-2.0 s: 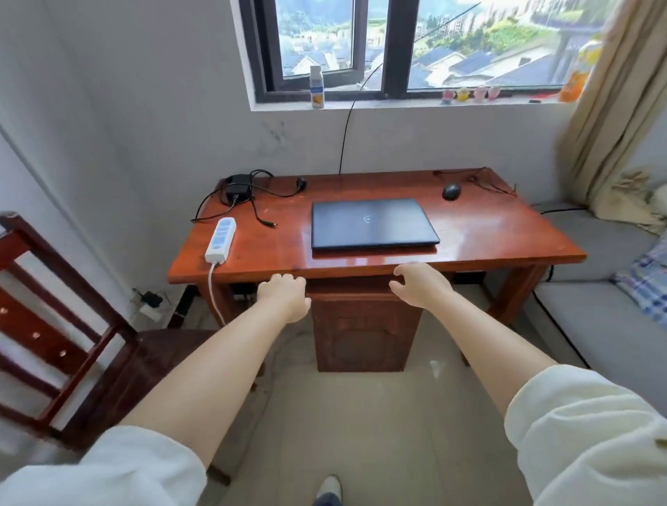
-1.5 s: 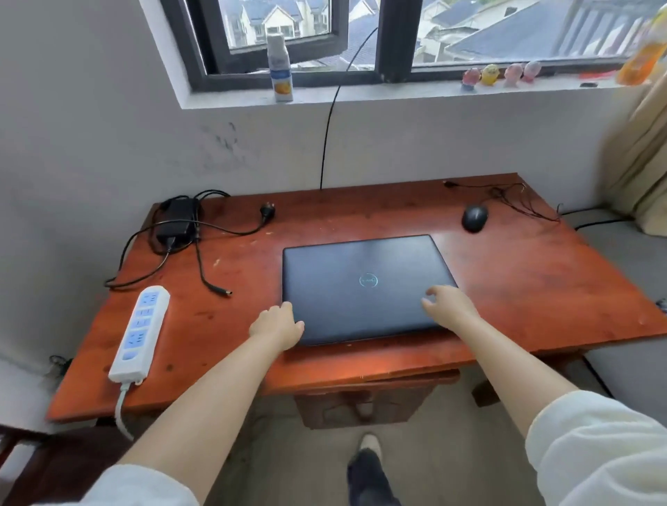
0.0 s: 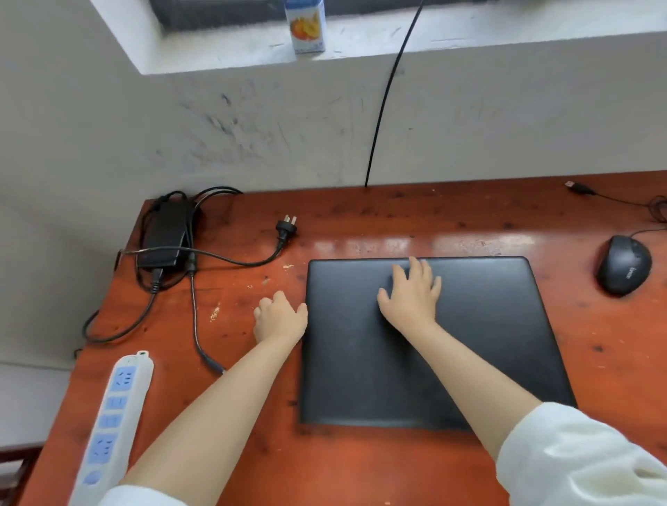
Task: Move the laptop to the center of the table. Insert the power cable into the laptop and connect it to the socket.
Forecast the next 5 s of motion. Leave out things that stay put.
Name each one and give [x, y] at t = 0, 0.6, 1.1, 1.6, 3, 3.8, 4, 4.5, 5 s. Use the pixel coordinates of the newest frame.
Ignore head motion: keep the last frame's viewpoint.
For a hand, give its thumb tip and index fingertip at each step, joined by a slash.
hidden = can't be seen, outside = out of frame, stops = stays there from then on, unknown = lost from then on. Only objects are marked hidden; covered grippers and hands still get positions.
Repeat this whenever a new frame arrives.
black Dell laptop: [429, 340] [415, 338] stops
black charger cable with barrel connector: [213, 364] [215, 366] [264, 295] [291, 280] [301, 277] [296, 276] stops
black power cord with three-pin plug: [286, 228] [286, 228] [286, 228] [286, 228] [286, 228] [285, 229] [286, 230] [165, 311] [74, 391]
left hand: [299, 301]/[277, 295] [209, 363]/[228, 335] [258, 301]/[256, 299] [281, 279]/[291, 274] [289, 271]/[299, 273] [284, 241]/[272, 233] [280, 239]/[276, 238] [160, 322]/[155, 305] [66, 394]/[74, 382]
right hand: [383, 287]/[394, 262] [330, 279]/[342, 257] [330, 279]/[341, 259] [320, 275]/[343, 260] [323, 277]/[341, 273] [324, 277]/[342, 274] [326, 282]/[342, 271] [326, 305]/[330, 288] [210, 404]/[234, 383]

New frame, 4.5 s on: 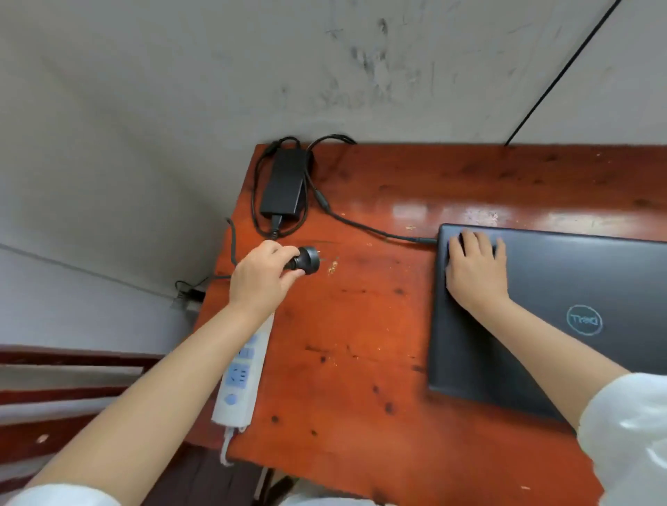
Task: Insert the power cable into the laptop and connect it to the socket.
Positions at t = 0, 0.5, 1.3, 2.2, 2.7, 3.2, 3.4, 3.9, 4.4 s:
black power cord with three-pin plug: [304, 261] [207, 329] [217, 323] [215, 321] [218, 327] [219, 333] [219, 336] [217, 334] [226, 326]
left hand: [299, 271]/[293, 254] [210, 326]/[213, 315] [232, 308]/[229, 307] [230, 305]/[231, 303] [236, 308]/[233, 305] [234, 308]/[236, 304] [238, 309]/[243, 305] [250, 314]/[241, 312] [254, 315]/[245, 311]
right hand: [459, 276]/[464, 257] [336, 358]/[352, 340] [340, 353]/[351, 330] [341, 358]/[351, 336] [342, 359]/[351, 337] [341, 355]/[351, 331] [342, 357]/[351, 335] [342, 362]/[352, 340] [340, 362]/[351, 341]

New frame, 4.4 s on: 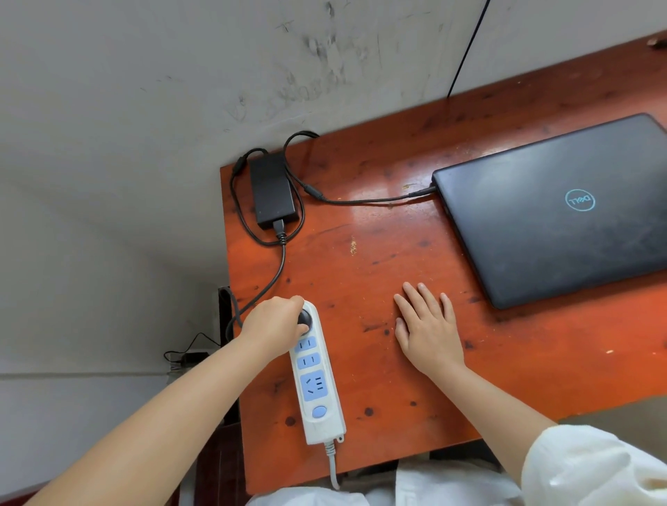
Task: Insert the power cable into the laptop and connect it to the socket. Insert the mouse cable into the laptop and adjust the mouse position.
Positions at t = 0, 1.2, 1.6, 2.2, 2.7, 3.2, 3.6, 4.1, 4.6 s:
black mouse cable with USB plug: [658, 44] [658, 44] [658, 44] [658, 44] [644, 64] outside outside outside outside
left hand: [302, 318]/[292, 316] outside outside [664, 131]/[628, 127] [647, 156]/[615, 146] [645, 155]/[614, 142] stops
right hand: [402, 326]/[401, 304] outside outside outside outside/[660, 59] outside outside outside outside

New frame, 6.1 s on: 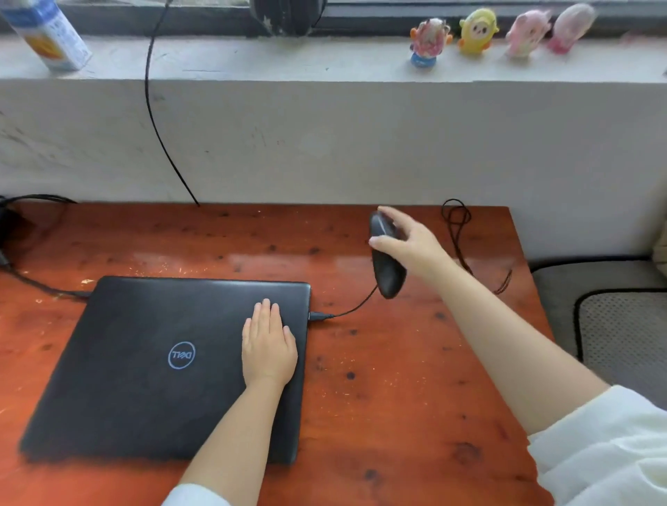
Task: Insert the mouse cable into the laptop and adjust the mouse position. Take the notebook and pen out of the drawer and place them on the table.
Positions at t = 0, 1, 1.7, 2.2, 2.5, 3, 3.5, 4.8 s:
black wired mouse: [387, 254] [357, 428] stops
red-brown wooden drawer: hidden hidden outside outside [199, 501] outside outside outside
left hand: [280, 323]/[267, 299] [118, 500]/[127, 455] outside outside/[106, 480] [143, 501]/[102, 479] [139, 502]/[95, 480] outside/[98, 492] outside
right hand: [369, 236]/[376, 205] outside/[295, 479] outside outside/[290, 501] outside/[301, 500] outside/[301, 501] outside outside

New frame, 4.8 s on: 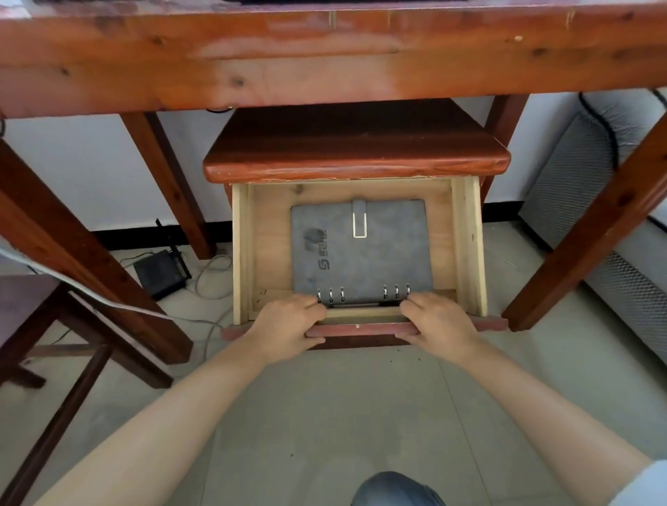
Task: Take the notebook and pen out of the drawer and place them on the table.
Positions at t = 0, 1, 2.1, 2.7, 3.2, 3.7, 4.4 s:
red-brown wooden drawer: [360, 261] [361, 272] [361, 272] [361, 272] [361, 272] [361, 265] [371, 243]
gray ring-bound notebook: [361, 251] [359, 245] [323, 255] [322, 250] [318, 154] [326, 150] [326, 146]
clear pen with black grip: [365, 305] [365, 305] [425, 303] [455, 326] [435, 175] [398, 337] [381, 275]
left hand: [319, 353]/[310, 329] [318, 267]/[303, 262] [285, 272]/[255, 265] [286, 318]/[239, 269] [291, 193]/[277, 152] [297, 194]/[278, 157] [293, 186]/[276, 147]
right hand: [401, 352]/[411, 323] [415, 299]/[418, 276] [389, 268]/[392, 282] [406, 286]/[402, 287] [402, 185]/[416, 206] [408, 345]/[426, 342] [397, 271]/[408, 243]

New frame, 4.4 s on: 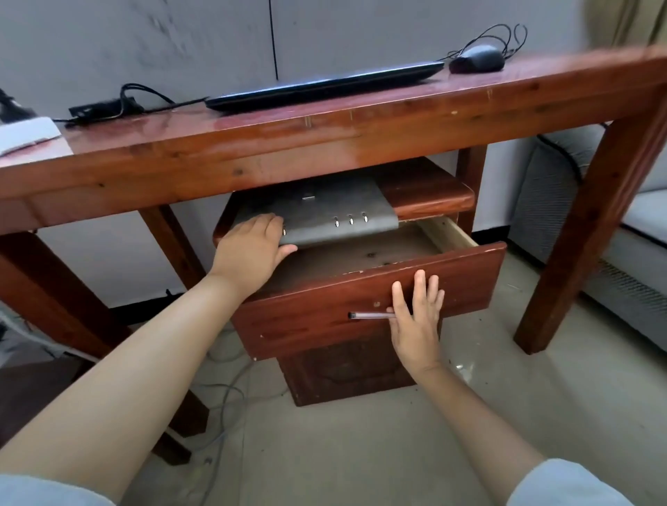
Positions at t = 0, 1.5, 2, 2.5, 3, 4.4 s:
red-brown wooden drawer: [367, 287] [389, 249] [389, 249] [389, 249] hidden hidden
gray ring-bound notebook: [315, 211] [311, 214] [77, 70] outside [115, 107] [129, 130]
clear pen with black grip: [380, 315] [395, 193] outside outside [120, 34] [119, 14]
left hand: [291, 247]/[273, 217] [260, 225]/[254, 241] outside outside [93, 94]/[83, 93] [116, 113]/[111, 110]
right hand: [394, 309]/[398, 282] [372, 209]/[384, 217] [205, 89]/[231, 41] outside [151, 105]/[161, 76] outside

